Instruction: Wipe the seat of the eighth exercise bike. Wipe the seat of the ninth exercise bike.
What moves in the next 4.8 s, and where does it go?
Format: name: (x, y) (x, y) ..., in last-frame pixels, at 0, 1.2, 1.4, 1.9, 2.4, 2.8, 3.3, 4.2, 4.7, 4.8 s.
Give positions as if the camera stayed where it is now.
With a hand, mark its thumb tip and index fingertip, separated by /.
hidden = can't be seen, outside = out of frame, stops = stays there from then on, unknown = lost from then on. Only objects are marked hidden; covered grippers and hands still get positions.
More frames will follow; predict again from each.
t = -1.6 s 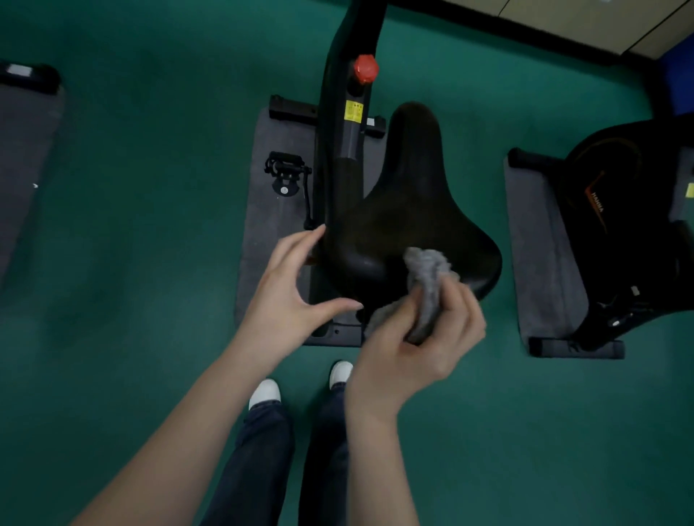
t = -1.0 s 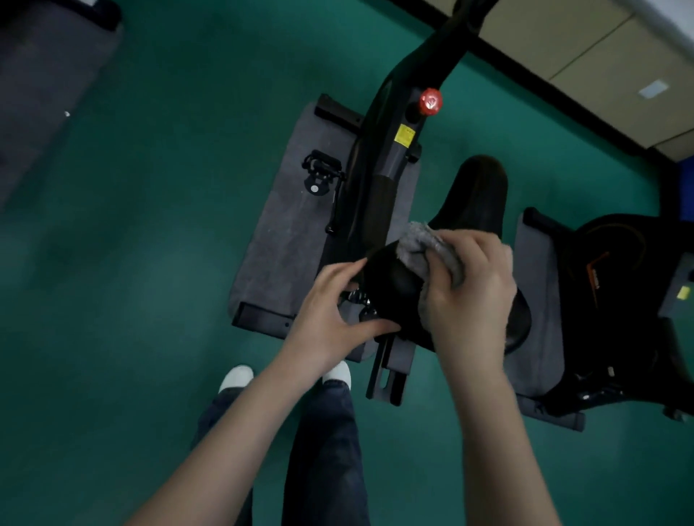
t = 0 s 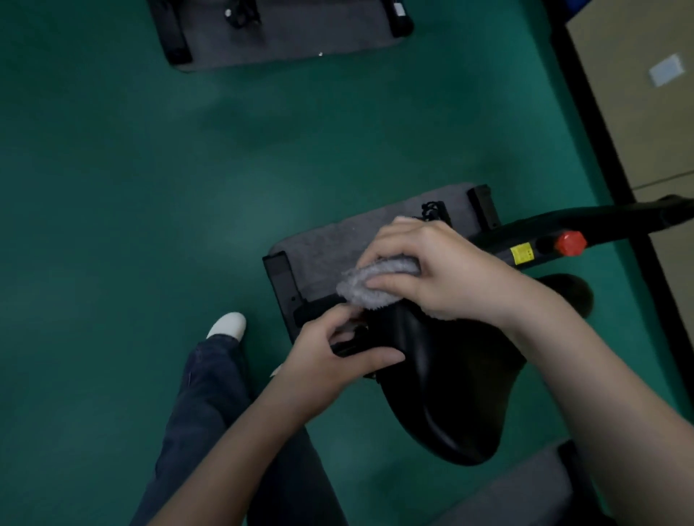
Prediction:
gray rag: (375, 281) (473, 280) (485, 307) (581, 465) outside outside outside outside outside hidden
left hand: (406, 361)/(397, 305) (403, 364)/(402, 317) (403, 362)/(397, 315) (415, 351)/(417, 304) (480, 483)/(502, 420) outside outside outside outside outside
right hand: (361, 280)/(352, 274) (474, 272)/(475, 274) (496, 309)/(491, 302) (590, 461)/(584, 440) outside outside unknown

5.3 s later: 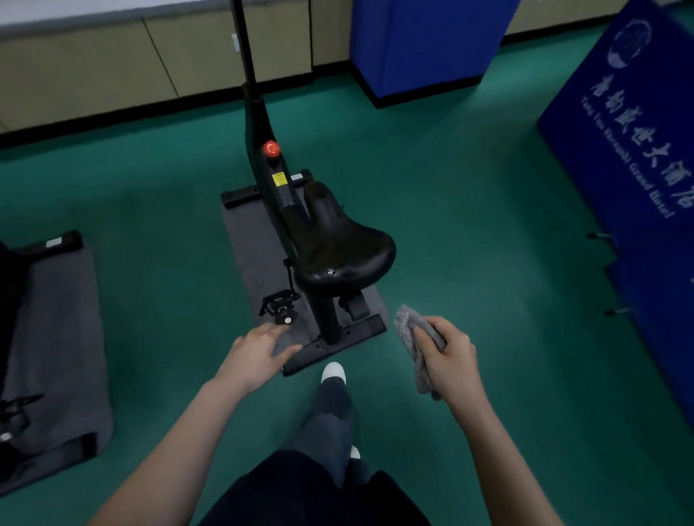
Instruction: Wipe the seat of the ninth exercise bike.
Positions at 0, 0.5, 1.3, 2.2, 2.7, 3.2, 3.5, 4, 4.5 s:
gray rag: (415, 337) (376, 235) (317, 212) (315, 221) (301, 223) (311, 212) (322, 181) (356, 220) (376, 228)
left hand: (300, 344)/(289, 322) (290, 281)/(278, 262) (328, 301)/(292, 273) (328, 301)/(296, 267) stops
right hand: (416, 327)/(411, 330) (374, 230)/(368, 228) (330, 213)/(315, 209) (322, 215)/(308, 216) (294, 218)/(292, 221) (320, 207)/(305, 204) (324, 181)/(317, 175) (358, 224)/(353, 228) (376, 231)/(369, 235)

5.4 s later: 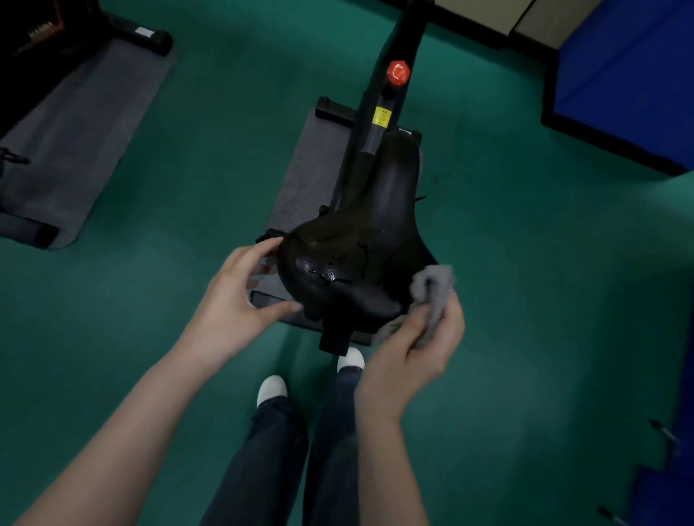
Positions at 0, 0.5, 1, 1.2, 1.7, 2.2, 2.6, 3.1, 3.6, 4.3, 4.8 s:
gray rag: (427, 299) (383, 289) (362, 262) (398, 239) (374, 228) (318, 243) (291, 233) (279, 255) (343, 293) (336, 314) (258, 286)
left hand: (300, 306)/(289, 240) (297, 304)/(284, 239) (301, 304)/(285, 239) (303, 303)/(284, 238) (303, 304)/(284, 237) (317, 313)/(281, 235) (333, 317)/(274, 250) (337, 316)/(286, 274) (354, 327)/(293, 287) (354, 329)/(299, 292) (361, 332)/(325, 309)
right hand: (423, 307)/(439, 286) (383, 309)/(399, 282) (372, 275)/(377, 245) (405, 250)/(409, 230) (377, 237)/(377, 221) (332, 250)/(317, 231) (304, 234)/(287, 226) (286, 246)/(270, 252) (351, 277)/(326, 283) (355, 303)/(323, 310) (258, 274)/(252, 287)

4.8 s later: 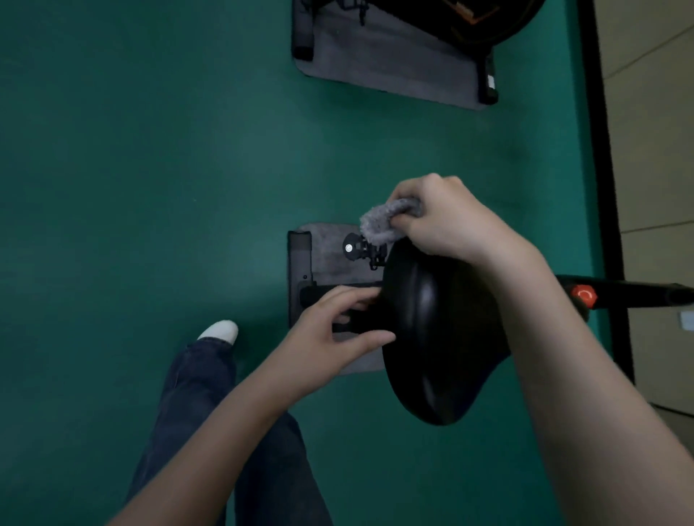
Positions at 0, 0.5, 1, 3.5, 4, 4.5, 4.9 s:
gray rag: (387, 218) (368, 282) (385, 229) hidden (402, 371) outside outside
left hand: (392, 336)/(390, 291) (406, 379)/(393, 331) (400, 376)/(391, 331) (398, 284)/(419, 232) (398, 272)/(419, 232) (354, 336)/(379, 292) (426, 506)/(445, 448)
right hand: (401, 214)/(383, 214) (380, 273)/(363, 271) (388, 228)/(386, 235) unknown

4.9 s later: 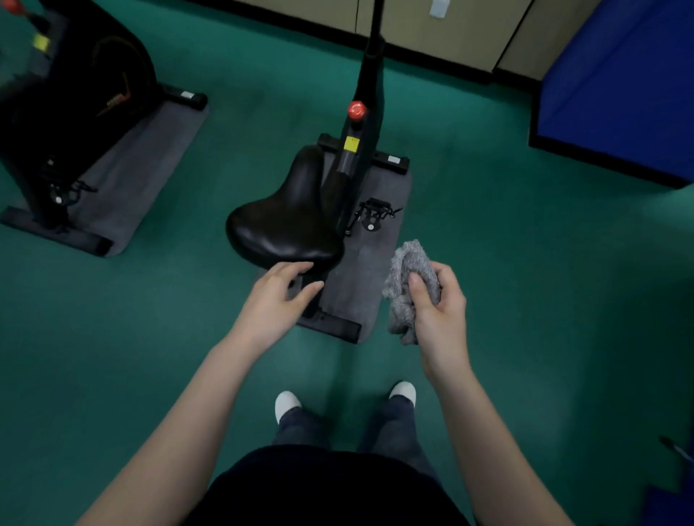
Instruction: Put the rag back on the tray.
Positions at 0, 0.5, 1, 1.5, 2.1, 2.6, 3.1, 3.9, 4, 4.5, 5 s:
gray rag: (410, 287) (643, 267) (689, 192) (668, 84) outside outside outside outside outside outside outside
left hand: (319, 282)/(313, 263) (565, 252)/(552, 243) outside (672, 49)/(656, 71) outside outside outside outside outside outside outside
right hand: (412, 274)/(411, 270) (649, 255)/(654, 247) outside (685, 67)/(678, 64) outside outside outside outside outside outside outside

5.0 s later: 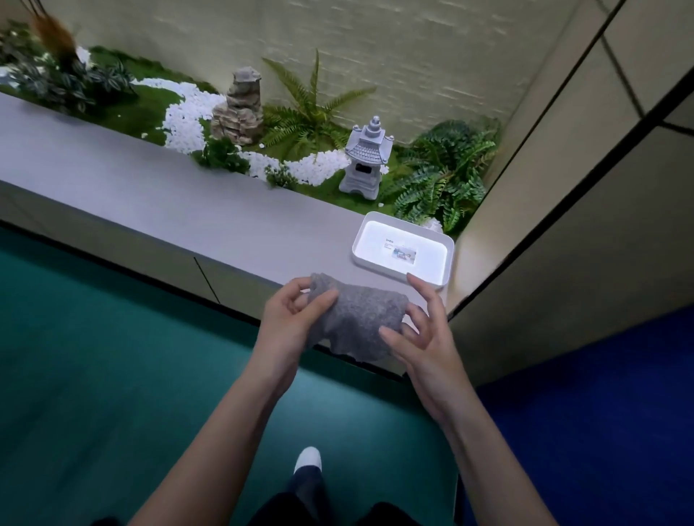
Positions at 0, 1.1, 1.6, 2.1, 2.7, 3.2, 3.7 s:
gray rag: (356, 317) (409, 203) (416, 166) (410, 175) (405, 233) (401, 249) (401, 249)
left hand: (335, 294)/(331, 287) (387, 196)/(390, 181) (396, 156)/(397, 155) (396, 155)/(396, 157) (395, 213)/(393, 216) (393, 232)/(391, 235) (399, 247)/(394, 235)
right hand: (377, 331)/(403, 280) (432, 208)/(429, 184) (438, 169)/(439, 158) (436, 164)/(435, 160) (425, 223)/(425, 227) (415, 240)/(417, 245) (404, 252)/(415, 242)

